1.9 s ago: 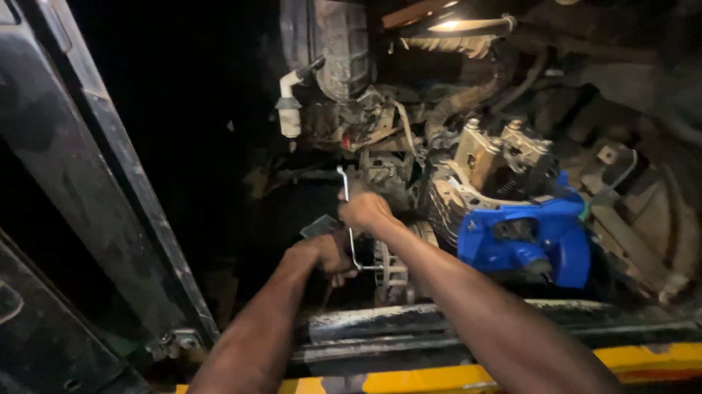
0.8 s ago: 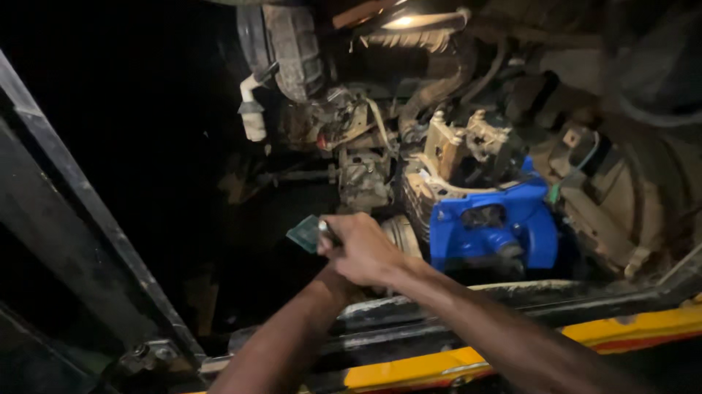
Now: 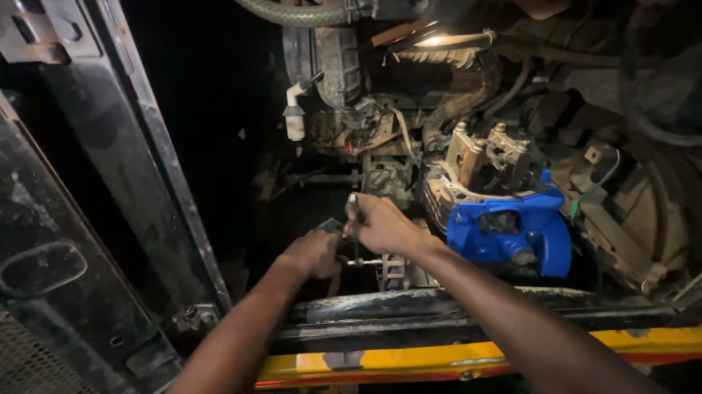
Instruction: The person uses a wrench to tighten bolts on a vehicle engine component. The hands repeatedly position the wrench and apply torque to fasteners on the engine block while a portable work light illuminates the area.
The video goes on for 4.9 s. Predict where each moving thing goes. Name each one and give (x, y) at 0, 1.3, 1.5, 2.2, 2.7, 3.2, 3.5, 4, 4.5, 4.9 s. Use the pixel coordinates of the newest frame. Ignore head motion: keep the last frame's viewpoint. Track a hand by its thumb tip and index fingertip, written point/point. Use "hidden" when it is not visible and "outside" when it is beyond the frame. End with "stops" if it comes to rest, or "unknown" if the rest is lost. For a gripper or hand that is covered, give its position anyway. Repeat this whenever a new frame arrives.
silver ring spanner: (354, 228) (345, 216) (344, 217) (334, 205) (328, 223) (343, 230) (347, 235) (368, 211) (351, 233) (348, 228)
left hand: (336, 269)/(333, 261) (349, 274)/(345, 262) (383, 278)/(389, 259) (379, 274)/(389, 243) (378, 266)/(383, 240) (349, 285)/(345, 262) (341, 278)/(338, 283) (343, 277)/(345, 281) (342, 277)/(339, 280) (349, 276)/(346, 281)
right hand: (349, 227)/(356, 220) (341, 206)/(339, 195) (337, 207)/(335, 192) (329, 207)/(333, 202) (337, 240)/(329, 228) (343, 223)/(341, 213) (345, 225)/(347, 214) (369, 217)/(371, 201) (343, 206)/(347, 201) (343, 207)/(350, 197)

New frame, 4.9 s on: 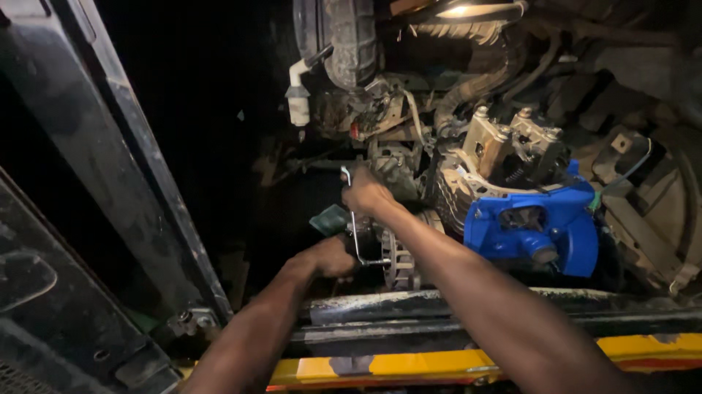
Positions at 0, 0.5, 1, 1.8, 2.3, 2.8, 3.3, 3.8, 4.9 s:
silver ring spanner: (352, 217) (356, 218) (357, 217) (352, 206) (355, 204) (353, 207) (360, 219) (374, 216) (343, 211)
left hand: (354, 266)/(350, 270) (350, 265)/(344, 258) (357, 267)/(349, 258) (396, 257)/(396, 229) (393, 247)/(391, 221) (395, 250)/(392, 224) (342, 273)/(336, 265) (347, 266)/(345, 255) (394, 263)/(397, 244)
right hand: (347, 195)/(355, 183) (352, 195)/(359, 184) (351, 196)/(355, 178) (347, 181)/(350, 186) (354, 191)/(354, 189) (354, 207)/(355, 198) (358, 204)/(358, 188) (370, 198)/(376, 192) (326, 179)/(327, 193)

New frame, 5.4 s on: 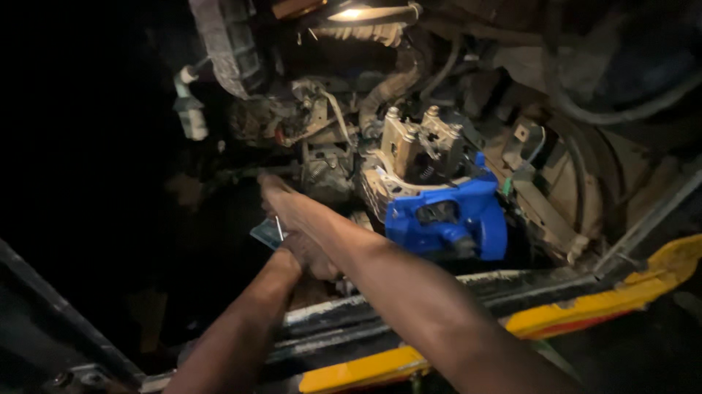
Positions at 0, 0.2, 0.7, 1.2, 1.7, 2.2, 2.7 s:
silver ring spanner: (278, 221) (275, 222) (282, 213) (286, 219) (284, 187) (289, 189) (287, 201)
left hand: (333, 269)/(338, 245) (331, 270)/(338, 243) (318, 276)/(318, 250) (282, 277)/(275, 268) (263, 240)/(244, 220) (254, 220)/(250, 205) (248, 236)/(231, 223)
right hand: (257, 169)/(255, 190) (256, 172)/(254, 195) (275, 217)/(276, 203) (283, 213)/(280, 193) (287, 175)/(289, 158) (291, 184)/(301, 176) (302, 187)/(310, 184)

